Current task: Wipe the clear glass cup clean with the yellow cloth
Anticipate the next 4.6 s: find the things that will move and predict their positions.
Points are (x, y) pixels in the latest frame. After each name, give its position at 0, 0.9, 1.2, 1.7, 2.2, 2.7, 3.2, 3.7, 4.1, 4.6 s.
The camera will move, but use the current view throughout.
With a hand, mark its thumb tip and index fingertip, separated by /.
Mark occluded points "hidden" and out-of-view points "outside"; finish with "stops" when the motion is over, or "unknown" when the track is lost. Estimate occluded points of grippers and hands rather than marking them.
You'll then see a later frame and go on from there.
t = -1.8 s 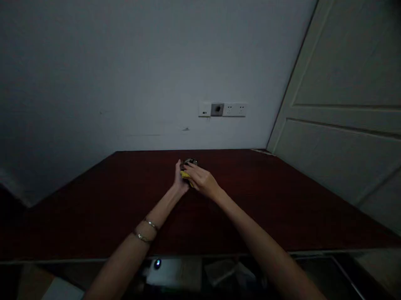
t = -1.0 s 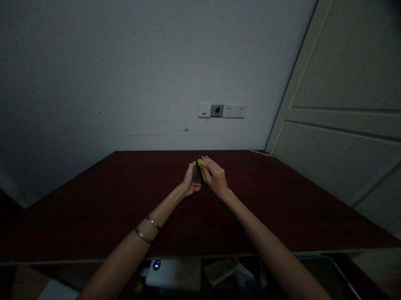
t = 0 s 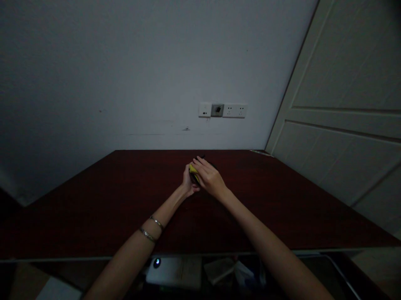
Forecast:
clear glass cup: (194, 176) (191, 177) (191, 172) (192, 168) (197, 170) (202, 169) (197, 167) (201, 171) stops
yellow and black cloth: (195, 172) (190, 174) (191, 178) (185, 183) (212, 165) (212, 166) (212, 167) (212, 171) (212, 169) (209, 168)
left hand: (191, 164)/(198, 174) (187, 165)/(196, 171) (187, 163)/(195, 169) (185, 164)/(192, 167) (201, 168)/(198, 162) (209, 179)/(199, 159) (203, 172)/(194, 160) (207, 180)/(198, 163) stops
right hand: (198, 174)/(190, 165) (192, 177)/(185, 168) (194, 177)/(186, 169) (189, 183)/(181, 175) (211, 155)/(210, 155) (211, 155)/(204, 159) (208, 166)/(210, 161) (207, 163)/(206, 165) (212, 161)/(206, 163) (209, 158)/(202, 160)

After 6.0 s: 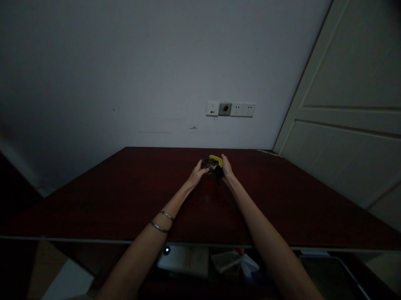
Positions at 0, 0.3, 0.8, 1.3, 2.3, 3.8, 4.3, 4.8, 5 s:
left hand: (210, 168)/(208, 161) (213, 171)/(210, 164) (211, 170)/(201, 159) (212, 173)/(209, 164) (211, 172)/(207, 161) (209, 170)/(200, 160) (208, 171)/(207, 163) (209, 171)/(199, 158) (210, 171)/(201, 159)

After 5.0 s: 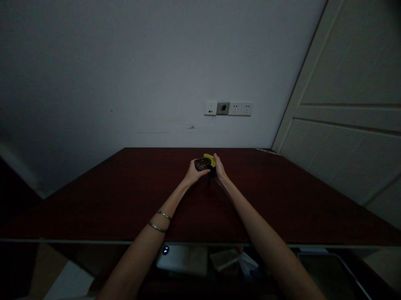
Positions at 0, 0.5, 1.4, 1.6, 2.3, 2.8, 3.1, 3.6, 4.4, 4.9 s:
clear glass cup: (202, 164) (206, 167) (208, 167) (203, 165) (207, 165) (202, 164) (205, 165) (203, 165) (194, 167) (198, 171)
yellow and black cloth: (212, 163) (216, 163) (216, 163) (213, 163) (217, 162) (211, 163) (214, 163) (212, 164) (214, 159) (199, 164)
left hand: (209, 171)/(200, 159) (210, 173)/(199, 157) (211, 174)/(205, 161) (209, 172)/(200, 159) (210, 173)/(206, 159) (208, 171)/(200, 159) (213, 171)/(201, 158) (208, 169)/(200, 157) (189, 159)/(200, 162) (194, 161)/(205, 167)
right hand: (214, 154)/(205, 156) (217, 155)/(207, 157) (218, 156)/(208, 158) (215, 155)/(207, 157) (220, 154)/(210, 156) (214, 156)/(206, 156) (217, 157)/(209, 157) (213, 159)/(207, 160) (213, 160)/(212, 151) (208, 168)/(191, 162)

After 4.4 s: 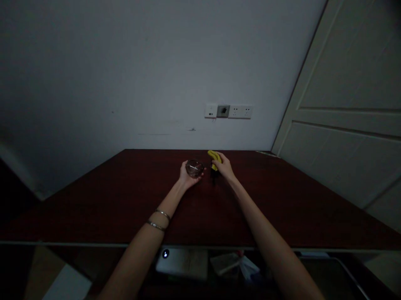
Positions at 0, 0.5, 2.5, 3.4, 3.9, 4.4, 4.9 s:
yellow and black cloth: (214, 161) (199, 165) (197, 177) (204, 171) (209, 176) (204, 186) (211, 187)
right hand: (213, 161)/(212, 153) (208, 169)/(191, 163) (209, 185)/(194, 171) (216, 179)/(200, 166) (218, 181)/(208, 167) (207, 194)/(201, 180) (204, 180)/(207, 155)

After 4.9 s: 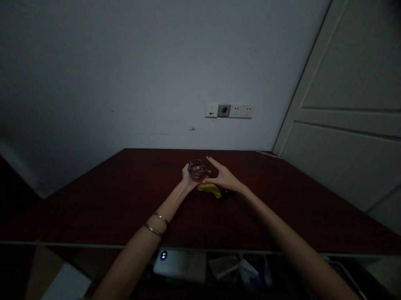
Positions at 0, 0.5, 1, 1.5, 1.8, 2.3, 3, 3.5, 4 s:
clear glass cup: (197, 170) (208, 172) (222, 170) (239, 169) (255, 168) (268, 174) (273, 177) stops
left hand: (193, 163)/(203, 163) (203, 164)/(212, 167) (209, 177)/(212, 164) (232, 176)/(237, 165) (248, 175)/(253, 165) (264, 182)/(264, 174) (268, 186)/(267, 178) stops
right hand: (204, 182)/(207, 156) (207, 182)/(212, 157) (219, 180)/(225, 157) (236, 179)/(241, 158) (253, 177)/(257, 157) (267, 183)/(270, 163) (271, 186)/(274, 167) stops

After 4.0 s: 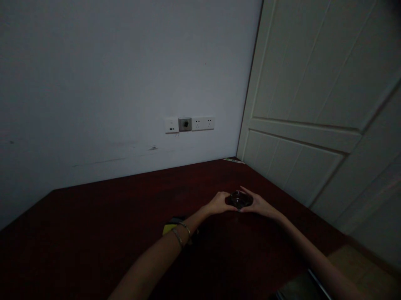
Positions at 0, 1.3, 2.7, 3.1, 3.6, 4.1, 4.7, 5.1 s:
left hand: (239, 212)/(236, 202) (238, 212)/(234, 202) (165, 202)/(170, 198) (164, 201)/(169, 199) (163, 200)/(168, 198) (162, 198)/(167, 194) (219, 201)/(218, 191) (238, 215)/(233, 195)
right hand: (241, 210)/(239, 185) (241, 210)/(237, 185) (182, 208)/(177, 203) (183, 208)/(178, 203) (182, 208)/(178, 203) (186, 203)/(180, 196) (253, 202)/(247, 182) (249, 214)/(247, 188)

